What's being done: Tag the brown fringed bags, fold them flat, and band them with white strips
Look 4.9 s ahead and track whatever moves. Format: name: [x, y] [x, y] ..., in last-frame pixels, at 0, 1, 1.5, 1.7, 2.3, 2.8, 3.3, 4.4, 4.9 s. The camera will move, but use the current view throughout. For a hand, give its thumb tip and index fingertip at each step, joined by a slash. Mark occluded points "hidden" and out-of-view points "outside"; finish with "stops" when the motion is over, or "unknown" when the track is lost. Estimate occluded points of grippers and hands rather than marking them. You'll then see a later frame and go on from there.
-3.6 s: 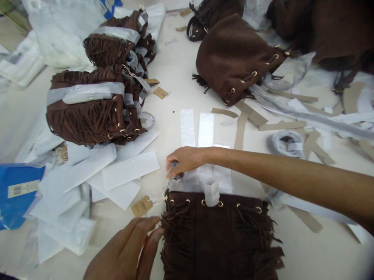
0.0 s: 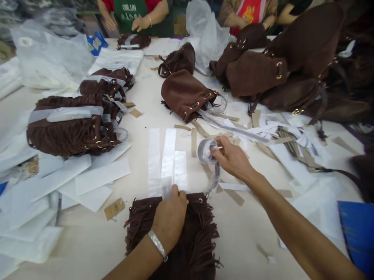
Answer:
brown fringed bag: [172, 237] [171, 226] [194, 205] [197, 204] [168, 221] [165, 244] [155, 278] [172, 259] [177, 253]
left hand: [182, 200]/[182, 194] [177, 212]/[181, 202] unknown
right hand: [213, 150]/[212, 145] [178, 201]/[173, 202] [175, 196]/[171, 197] [164, 194]/[159, 195] [182, 177]/[186, 185] [181, 208]/[178, 192] outside [214, 270]/[192, 263] [222, 262]/[201, 252]

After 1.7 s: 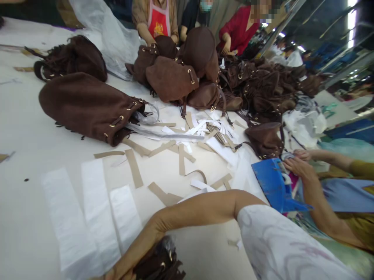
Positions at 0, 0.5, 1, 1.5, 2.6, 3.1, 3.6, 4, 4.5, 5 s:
brown fringed bag: [157, 264] outside outside outside outside outside outside outside outside outside
right hand: outside [114, 254]/[131, 251] outside/[119, 275] unknown

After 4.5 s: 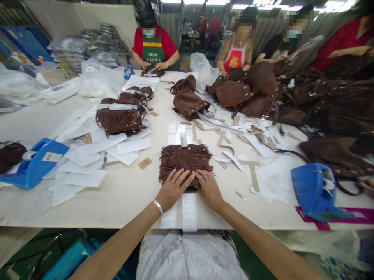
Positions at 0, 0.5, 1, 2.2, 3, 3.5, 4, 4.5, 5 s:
left hand: [184, 185]/[193, 176] [184, 181]/[192, 177] [179, 187]/[191, 182] [200, 179]/[205, 170] [202, 183]/[211, 178] [203, 183]/[211, 175] [206, 184]/[205, 169] [186, 176]/[180, 160] [183, 181]/[171, 166]
right hand: [200, 185]/[194, 172] [209, 182]/[211, 177] [212, 181]/[211, 179] [207, 173]/[206, 167] [195, 141]/[197, 141] [193, 142]/[196, 143] [206, 158]/[202, 152] [204, 159]/[200, 155] [182, 162]/[177, 158]

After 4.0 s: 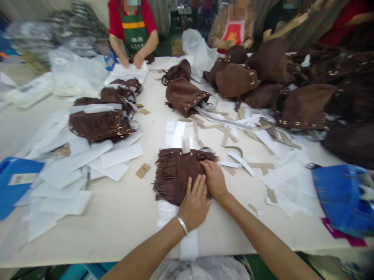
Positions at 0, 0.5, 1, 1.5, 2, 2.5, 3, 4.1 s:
brown fringed bag: [184, 176] [182, 179] [175, 183] [178, 174] [180, 180] [180, 173] [171, 181] [184, 175]
white foam sheet: [122, 156] [122, 156] [122, 156] [122, 156] [122, 156] [115, 159] [134, 145] [188, 199]
left hand: [210, 203]/[208, 184] [185, 196]/[176, 176] [181, 201]/[164, 184] [182, 200]/[163, 185] [181, 202]/[163, 185] [186, 197]/[172, 182] [185, 205]/[186, 191] [162, 193]/[185, 187]
right hand: [207, 169]/[202, 161] [205, 169]/[200, 164] [178, 177]/[172, 171] [156, 155]/[160, 152] [160, 174]/[154, 163] [122, 165]/[107, 156] [131, 156]/[131, 151] [190, 207]/[192, 209]

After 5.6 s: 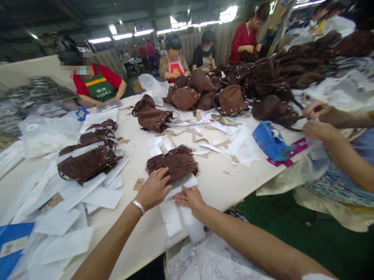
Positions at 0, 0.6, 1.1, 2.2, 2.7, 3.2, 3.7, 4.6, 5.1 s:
left hand: [170, 186]/[173, 176] [180, 191]/[181, 175] [182, 192]/[181, 174] [182, 190]/[182, 174] [181, 189]/[183, 175] [180, 189]/[182, 175] [181, 188]/[181, 173] [172, 178]/[170, 169] [174, 180]/[171, 166]
right hand: [182, 186]/[183, 188] [182, 185]/[184, 190] [190, 176]/[188, 175] [201, 172]/[196, 166] [194, 159]/[190, 153] [183, 165]/[179, 157] [166, 155]/[164, 154] [175, 166]/[168, 163] [167, 147]/[171, 149]

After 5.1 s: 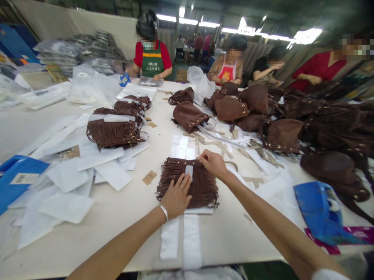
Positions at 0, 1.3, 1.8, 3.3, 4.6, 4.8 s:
long white strip: [192, 240] [195, 241] [195, 240] [196, 261] [195, 193] [195, 192]
left hand: [189, 197]/[193, 180] [193, 199]/[194, 182] [194, 199]/[194, 182] [193, 199]/[194, 182] [189, 189]/[193, 174] [192, 188]/[195, 174]
right hand: [199, 159]/[201, 162] [205, 268]/[202, 270] outside [192, 240]/[190, 243] [193, 171]/[195, 172] [197, 151]/[196, 150]

